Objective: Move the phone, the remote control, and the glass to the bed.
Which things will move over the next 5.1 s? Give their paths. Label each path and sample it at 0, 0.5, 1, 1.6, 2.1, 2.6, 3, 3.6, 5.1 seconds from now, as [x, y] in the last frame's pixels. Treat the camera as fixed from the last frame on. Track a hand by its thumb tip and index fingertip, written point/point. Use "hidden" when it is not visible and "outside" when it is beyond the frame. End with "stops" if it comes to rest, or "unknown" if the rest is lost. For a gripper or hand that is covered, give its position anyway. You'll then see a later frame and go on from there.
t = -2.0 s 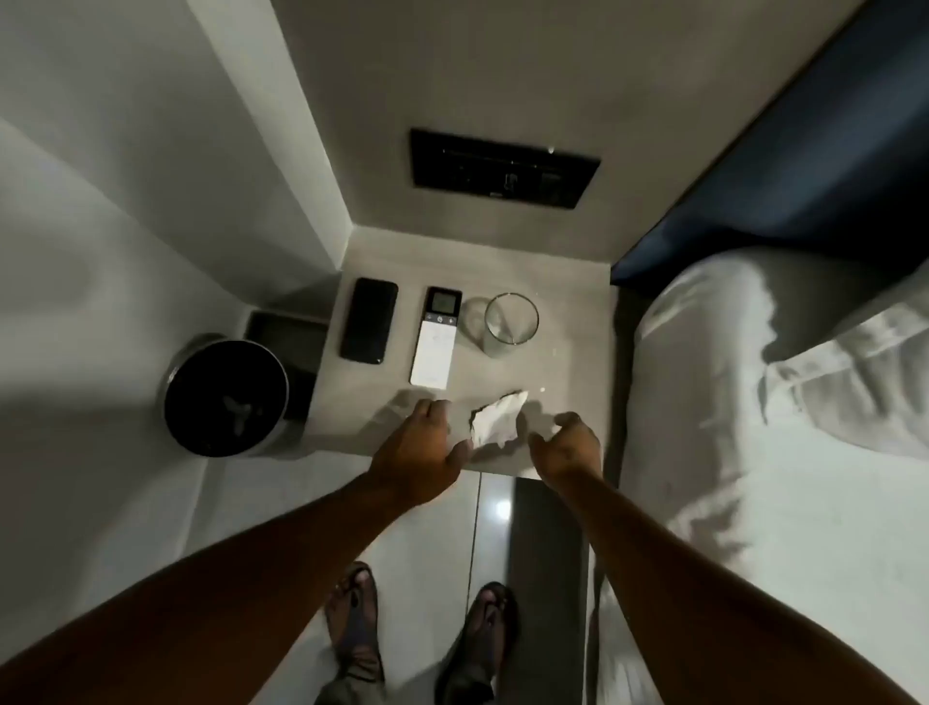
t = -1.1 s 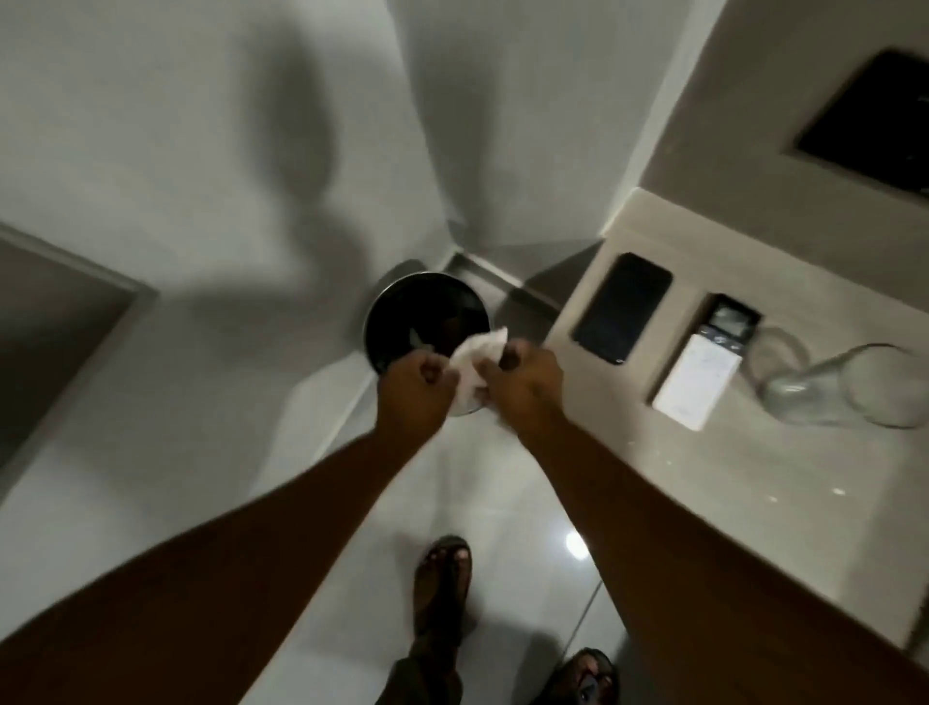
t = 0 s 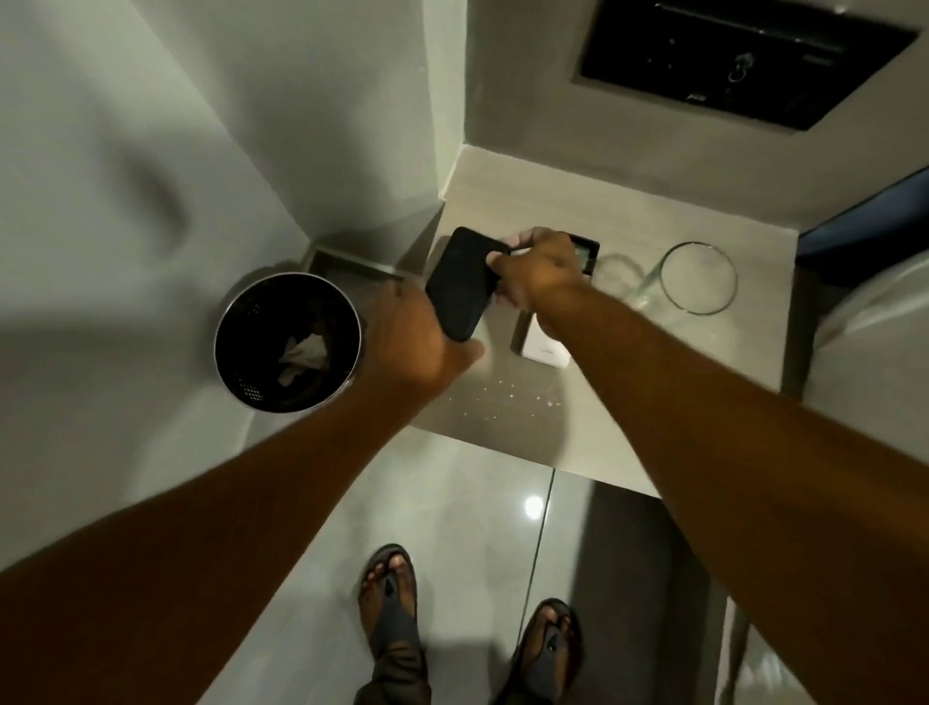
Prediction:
black phone: [464, 282] [894, 481] outside hidden hidden outside stops
white remote control with display: [555, 323] [555, 323] [555, 323] [555, 323] [552, 332] outside outside outside outside
clear drinking glass: [682, 285] [682, 285] [682, 285] [682, 285] [682, 285] [682, 285] [682, 285] [682, 285] outside
left hand: [476, 345]/[434, 304] [893, 570]/[875, 441] outside [569, 360]/[504, 322] [578, 402]/[524, 371] [927, 696]/outside outside [737, 336]/[763, 197] outside
right hand: [488, 253]/[503, 248] outside outside [587, 338]/[583, 335] [549, 353]/[561, 364] outside outside [785, 422]/[790, 397] outside

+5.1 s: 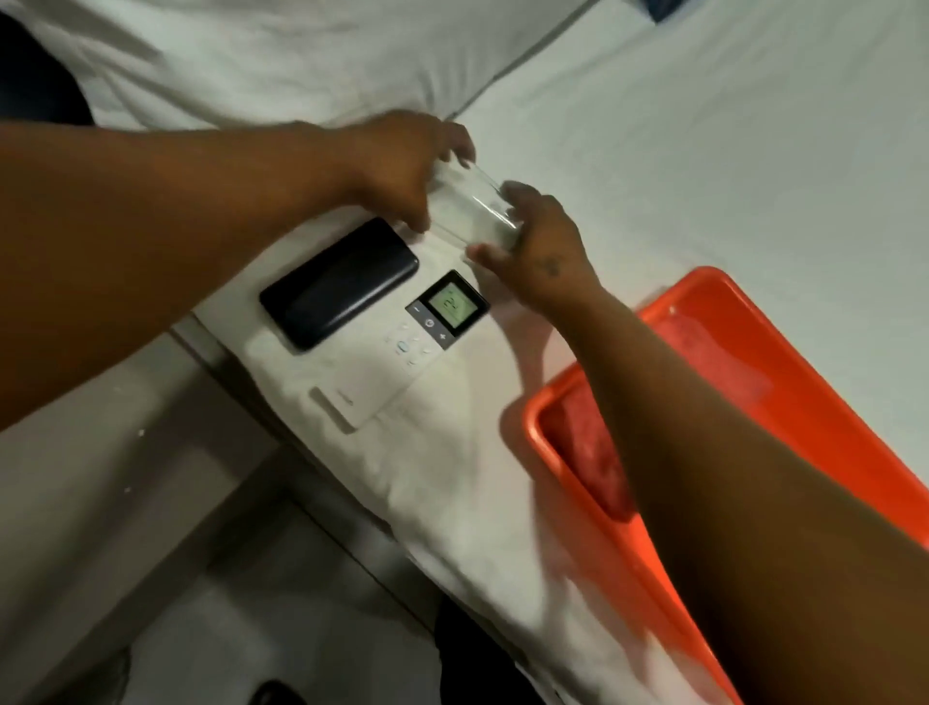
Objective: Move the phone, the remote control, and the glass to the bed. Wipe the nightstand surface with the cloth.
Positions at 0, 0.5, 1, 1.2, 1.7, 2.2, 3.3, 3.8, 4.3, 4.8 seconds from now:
clear drinking glass: [473, 208] [460, 192] [460, 192] hidden hidden hidden hidden hidden hidden hidden
red-orange cloth: [624, 411] [637, 392] [655, 364] [315, 344] [174, 446] [218, 434] outside outside outside outside

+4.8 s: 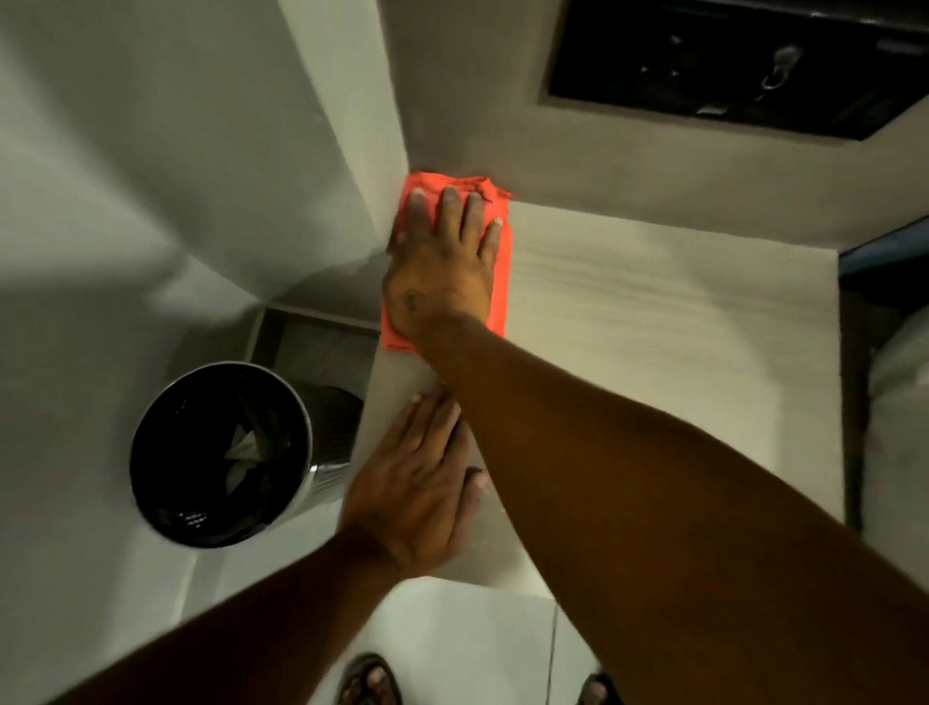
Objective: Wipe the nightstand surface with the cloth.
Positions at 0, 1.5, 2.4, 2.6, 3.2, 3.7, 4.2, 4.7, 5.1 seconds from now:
red-orange cloth: [449, 262] [553, 476] [528, 478] [368, 469] [491, 476] [356, 464] [428, 274] [465, 494] [590, 501]
left hand: [479, 474]/[464, 413] [473, 461]/[458, 388] [580, 504]/[570, 431] [444, 484]/[437, 413] [563, 512]/[561, 439] [426, 483]/[415, 413] [496, 303]/[486, 244] [553, 523]/[546, 446] [659, 530]/[656, 453]
right hand: [412, 250]/[425, 202] [639, 445]/[664, 385] [715, 455]/[738, 397] stops

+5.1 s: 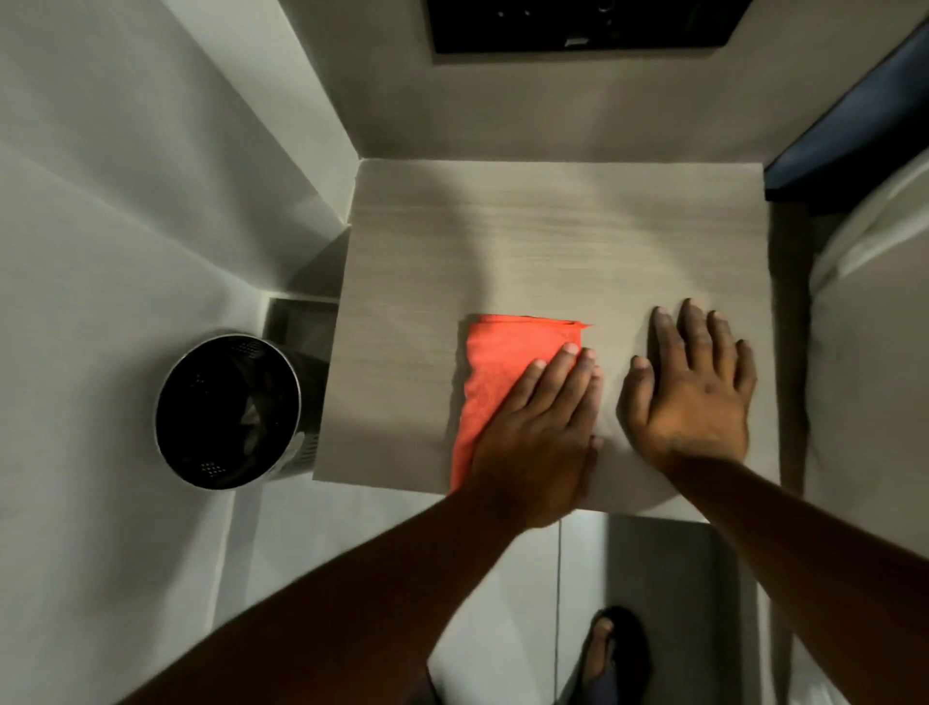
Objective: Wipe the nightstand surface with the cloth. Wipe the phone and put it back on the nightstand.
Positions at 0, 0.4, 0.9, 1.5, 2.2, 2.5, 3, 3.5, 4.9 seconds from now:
black phone: hidden hidden outside outside [415, 399] [455, 390] [472, 362] [452, 359] hidden
red-orange cloth: [515, 404] [523, 416] [599, 447] [599, 447] [514, 424] [520, 475] [489, 484] [533, 487] [606, 421]
left hand: [595, 434]/[590, 368] [597, 443]/[586, 370] outside outside [372, 358]/[437, 364] [421, 356]/[480, 366] [445, 343]/[500, 358] [461, 315]/[473, 331] outside
right hand: [645, 363]/[672, 312] [649, 370]/[667, 318] outside outside [472, 462]/[488, 402] [511, 483]/[500, 421] [478, 512]/[462, 442] [524, 494]/[516, 430] outside

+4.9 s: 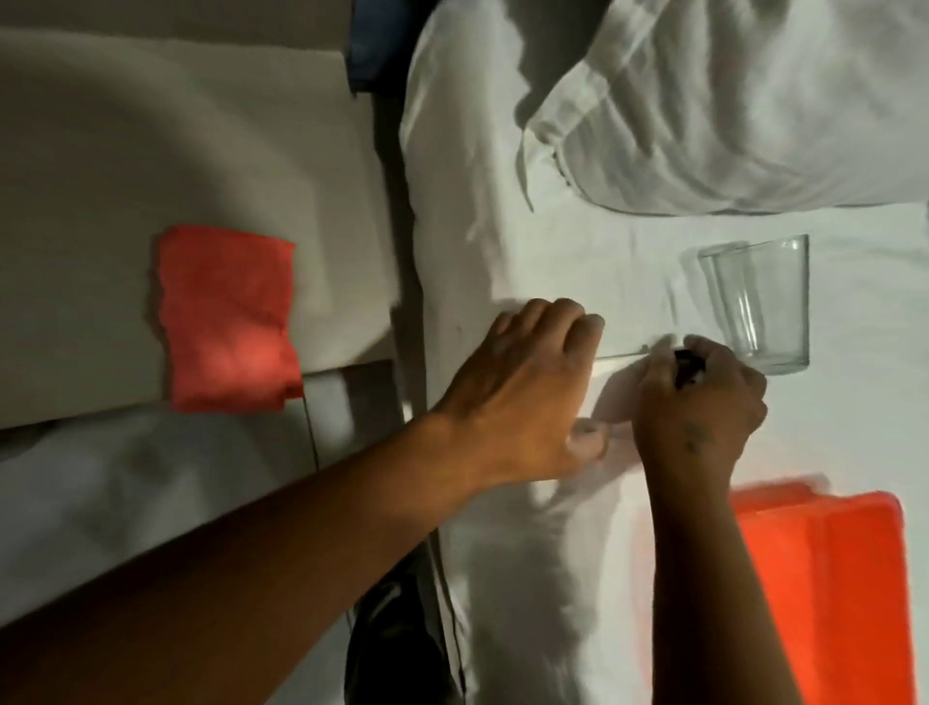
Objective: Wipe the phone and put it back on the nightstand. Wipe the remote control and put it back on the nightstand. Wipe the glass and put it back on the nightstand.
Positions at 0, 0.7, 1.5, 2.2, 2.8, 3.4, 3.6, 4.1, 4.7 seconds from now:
white remote control with display: [624, 390] [194, 285] [81, 261] [129, 299] [74, 207] stops
clear drinking glass: [762, 304] [762, 304] [762, 304] [762, 304] [762, 304] [762, 304] [762, 304] [768, 290] [145, 252]
red-orange cloth: [228, 318] [228, 318] [85, 370] [126, 251] [265, 314] stops
left hand: [609, 432]/[589, 344] [175, 252]/[273, 287] [69, 260]/[152, 278] [91, 272]/[158, 275] [134, 230]/[75, 230] [151, 212]/[70, 212] [342, 214]/[275, 190] [814, 272]/[747, 302] [48, 190]/[186, 221]
right hand: [687, 348]/[700, 338] [236, 148]/[234, 170] [67, 365]/[63, 314] [81, 209]/[70, 173] [225, 297]/[240, 241] [265, 244]/[299, 192] [504, 244]/[539, 191] [730, 326]/[783, 304] [280, 330]/[298, 266]

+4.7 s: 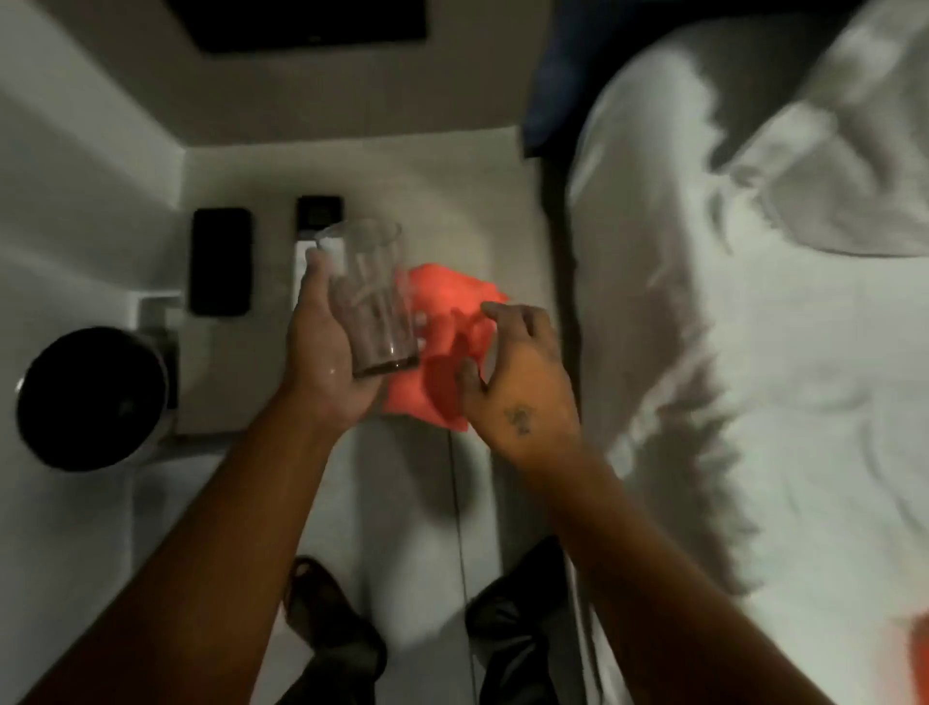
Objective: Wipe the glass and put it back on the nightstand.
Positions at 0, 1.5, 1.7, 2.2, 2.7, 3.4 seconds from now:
clear drinking glass: [372, 297] [386, 286] [394, 263] [398, 200] [403, 211] [403, 211]
red-orange cloth: [443, 346] [462, 359] [466, 367] [492, 352] [456, 303] outside
left hand: [322, 251]/[402, 272] [432, 291]/[406, 271] [434, 264]/[397, 251] [439, 227]/[392, 186] [463, 305]/[449, 282] outside
right hand: [465, 365]/[482, 309] [429, 320]/[396, 331] [441, 345]/[421, 356] [487, 347]/[472, 353] [508, 262]/[478, 282] outside

